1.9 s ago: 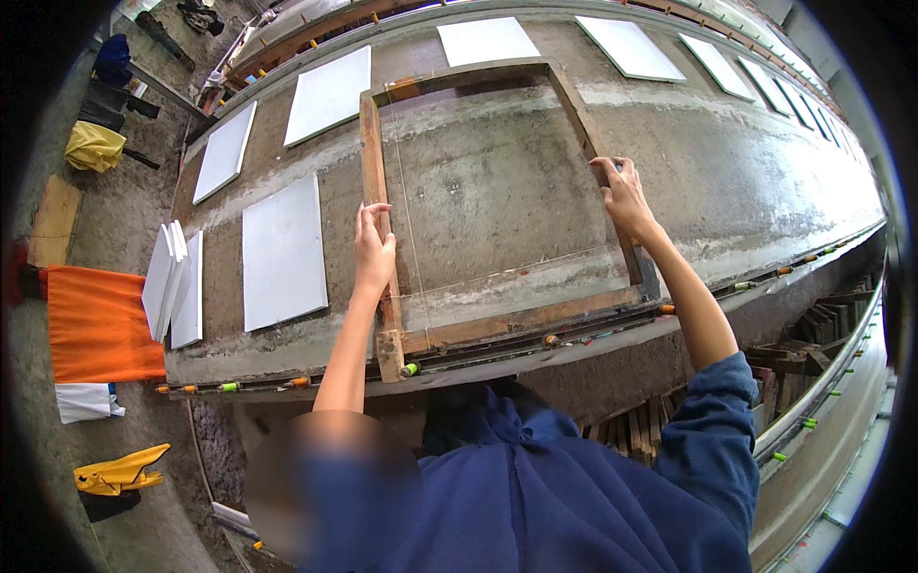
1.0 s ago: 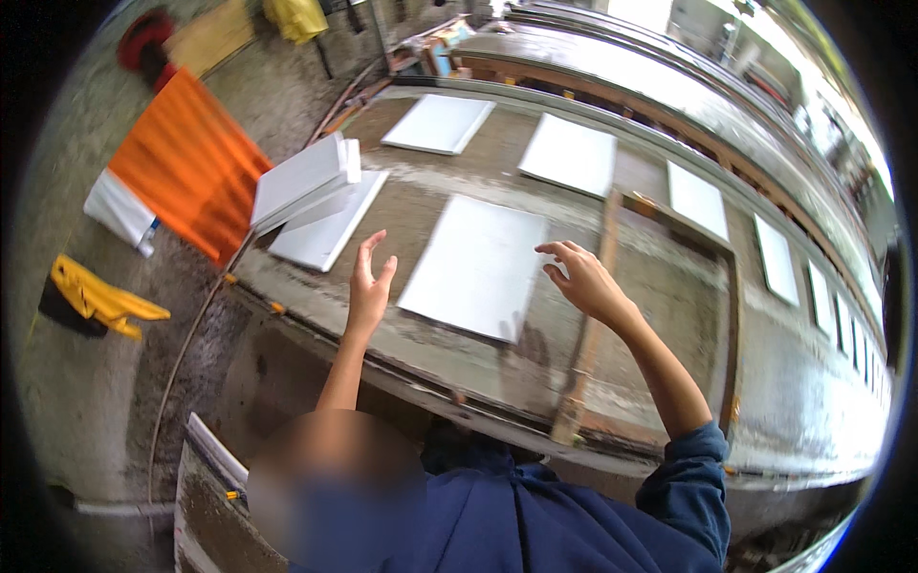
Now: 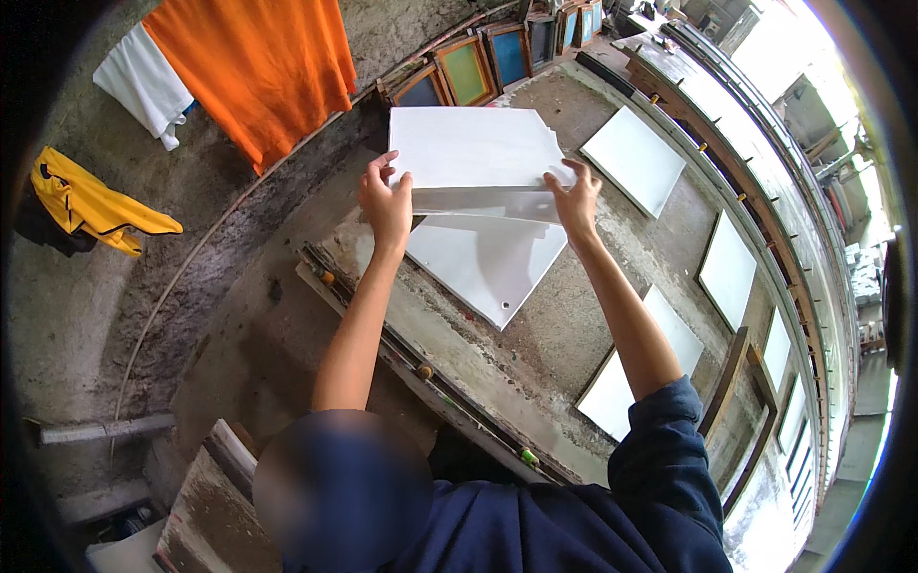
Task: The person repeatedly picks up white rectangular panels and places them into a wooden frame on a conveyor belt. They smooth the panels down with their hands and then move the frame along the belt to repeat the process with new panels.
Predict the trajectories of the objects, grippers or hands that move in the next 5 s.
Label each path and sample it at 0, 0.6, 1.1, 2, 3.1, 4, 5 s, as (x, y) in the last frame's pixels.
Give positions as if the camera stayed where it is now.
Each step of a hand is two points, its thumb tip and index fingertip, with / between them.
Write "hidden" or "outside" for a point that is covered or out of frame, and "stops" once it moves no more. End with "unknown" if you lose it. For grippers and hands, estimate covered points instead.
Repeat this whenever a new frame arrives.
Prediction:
white rectangular panel: (470, 148) (660, 300) (758, 445) (702, 448) (704, 450) (697, 455) (712, 457)
left hand: (409, 175)/(395, 158) (591, 315)/(575, 272) (695, 449)/(703, 437) (686, 441)/(690, 429) (687, 439)/(689, 426) (720, 412)/(732, 384) (683, 482)/(703, 455)
right hand: (548, 178)/(567, 162) (701, 329)/(711, 314) (780, 467)/(791, 452) (727, 450)/(738, 436) (716, 446)/(734, 442) (731, 417)/(743, 403) (698, 470)/(716, 453)

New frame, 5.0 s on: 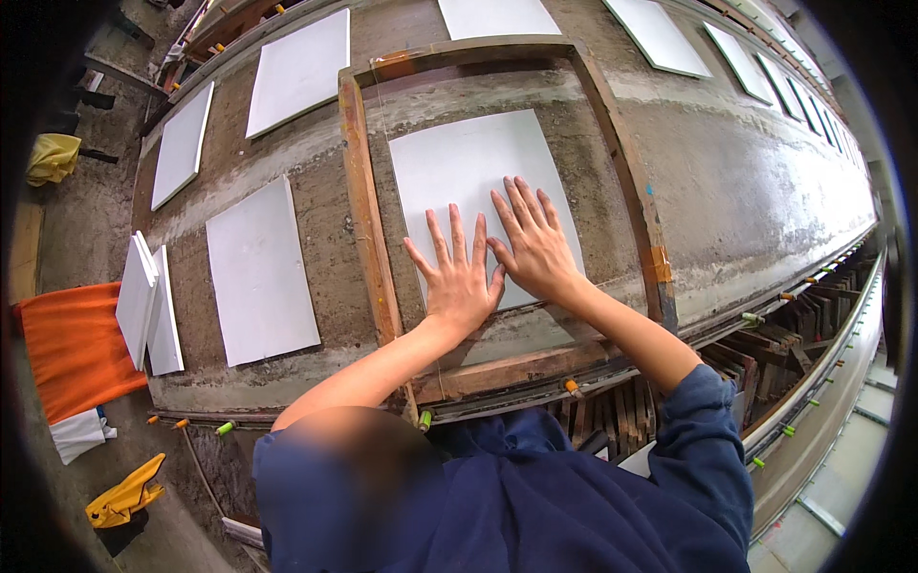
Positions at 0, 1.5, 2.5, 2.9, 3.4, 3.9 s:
wooden frame: (502, 212) (691, 179) (690, 194) (695, 171) stops
left hand: (502, 268)/(479, 218) (616, 174)/(619, 127) (624, 196)/(622, 161) (582, 219)/(547, 175) (218, 353)/(196, 346) (194, 380)/(179, 377)
right hand: (495, 240)/(502, 192) (741, 189)/(762, 157) (748, 206)/(750, 173) (691, 191)/(692, 154) (282, 286)/(260, 272) (207, 306)/(200, 298)

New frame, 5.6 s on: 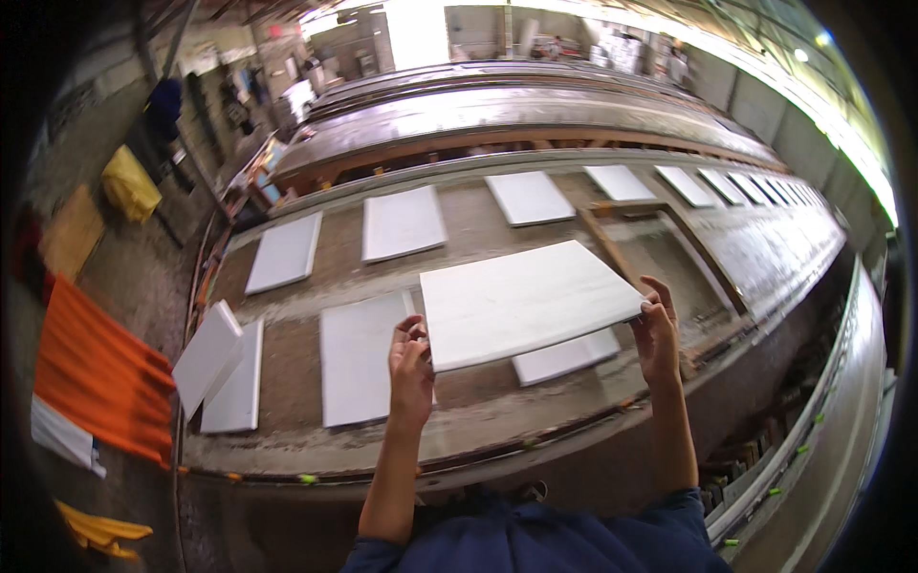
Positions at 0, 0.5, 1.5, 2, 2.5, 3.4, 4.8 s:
white rectangular panel: (528, 302) (694, 297) (688, 247) (672, 278) stops
left hand: (427, 341)/(418, 317) (640, 315)/(631, 305) (641, 296)/(638, 280) (629, 298)/(620, 285) (630, 302)/(625, 300) (631, 308)/(628, 304) (636, 265)/(613, 246)
right hand: (646, 308)/(644, 279) (729, 336)/(726, 327) (707, 251)/(712, 232) (685, 272)/(685, 252) (672, 273)/(669, 255) (666, 279)/(669, 262) (642, 259)/(640, 240)

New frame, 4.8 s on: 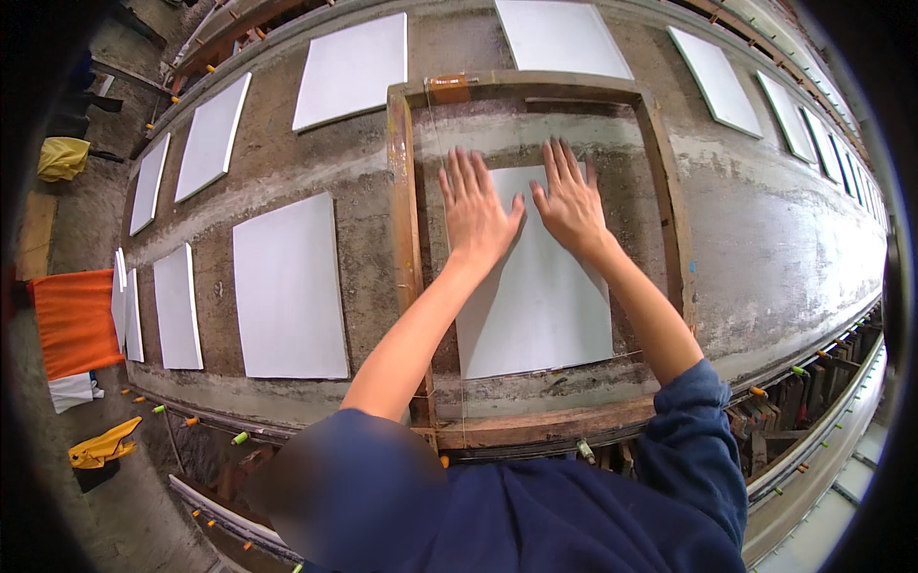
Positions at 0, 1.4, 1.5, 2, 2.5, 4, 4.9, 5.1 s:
wooden frame: (538, 251) (538, 251) (538, 251) (562, 260) (698, 227) (711, 233) stops
left hand: (517, 196)/(473, 155) (497, 302)/(493, 256) (454, 290)/(435, 244) (421, 295)/(438, 273) (597, 255)/(616, 245) (635, 355)/(639, 347) (307, 451)/(292, 445) (293, 444)/(281, 437)
right hand: (536, 187)/(551, 147) (572, 294)/(576, 254) (626, 279)/(645, 236) (667, 284)/(682, 236) (755, 257)/(771, 219) (711, 339)/(716, 318) (347, 461)/(309, 454) (346, 449)/(316, 441)

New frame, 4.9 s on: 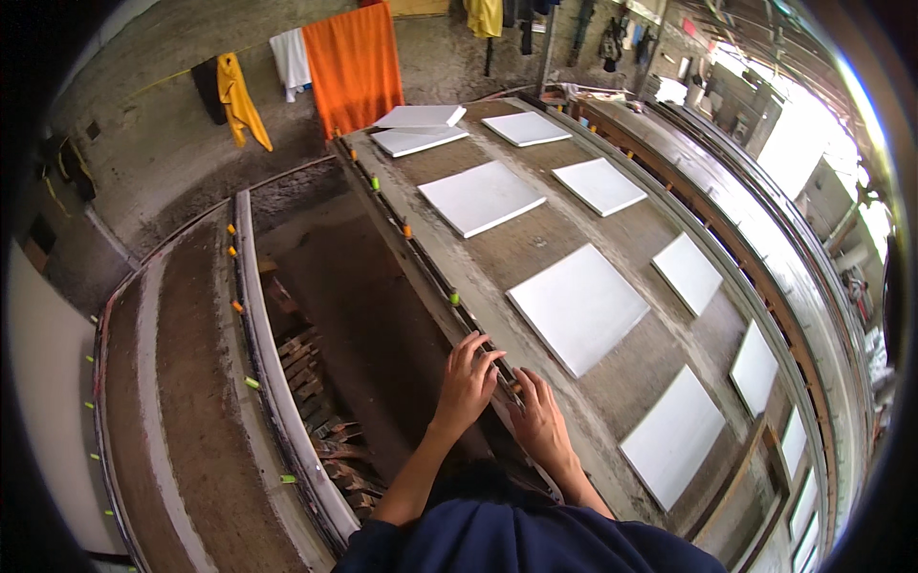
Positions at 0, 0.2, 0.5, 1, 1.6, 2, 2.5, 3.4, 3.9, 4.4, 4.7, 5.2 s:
white rectangular panel: (419, 116) (419, 116) (419, 116) (419, 116) (419, 116) (420, 114) (427, 130) (508, 248) (544, 455) (636, 525) (664, 546) (732, 558)
left hand: (497, 369)/(502, 354) (479, 352)/(487, 340) (461, 308)/(469, 301) (414, 238)/(413, 216) (384, 153)/(384, 136) (383, 125)/(382, 118) (393, 133)/(390, 128) (469, 212)/(486, 212) (536, 381)/(558, 375) (620, 454)/(637, 419) (654, 481)/(665, 465) (710, 518)/(713, 510)
right hand: (513, 408)/(518, 373) (513, 402)/(514, 374) (502, 352)/(507, 326) (466, 303)/(472, 286) (427, 188)/(430, 177) (442, 138)/(456, 130) (462, 134)/(470, 130) (541, 329)/(582, 346) (512, 500)/(525, 517) outside outside outside

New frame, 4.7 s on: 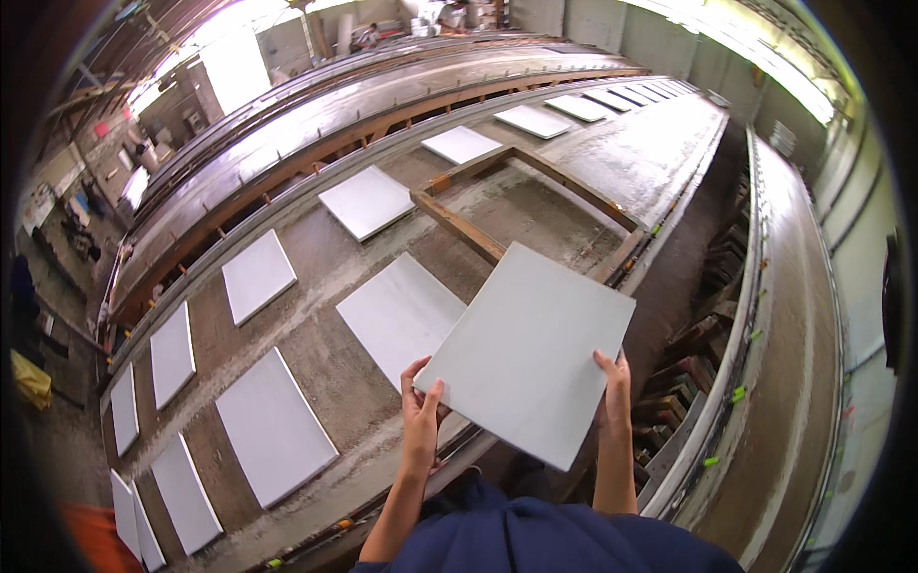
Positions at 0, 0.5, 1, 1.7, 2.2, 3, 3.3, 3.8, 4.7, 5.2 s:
white rectangular panel: (528, 351) (565, 227) (545, 222) (519, 246) (522, 247) (523, 247) (521, 247) (522, 246) (525, 244) (529, 258)
left hand: (443, 382)/(428, 360) (506, 279)/(497, 273) (505, 268)/(486, 256) (497, 266)/(491, 268) (496, 269)/(494, 271) (495, 271)/(492, 272) (523, 266)/(497, 274) (523, 270)/(497, 279) (513, 238)/(478, 226) (481, 213)/(456, 208)
right hand: (598, 353)/(601, 332) (609, 211)/(614, 192) (567, 188)/(560, 173) (533, 206)/(524, 194) (535, 210)/(527, 197) (531, 217)/(530, 200) (531, 218)/(530, 200) (530, 214)/(528, 197) (529, 237)/(516, 217) (490, 207)/(484, 190)

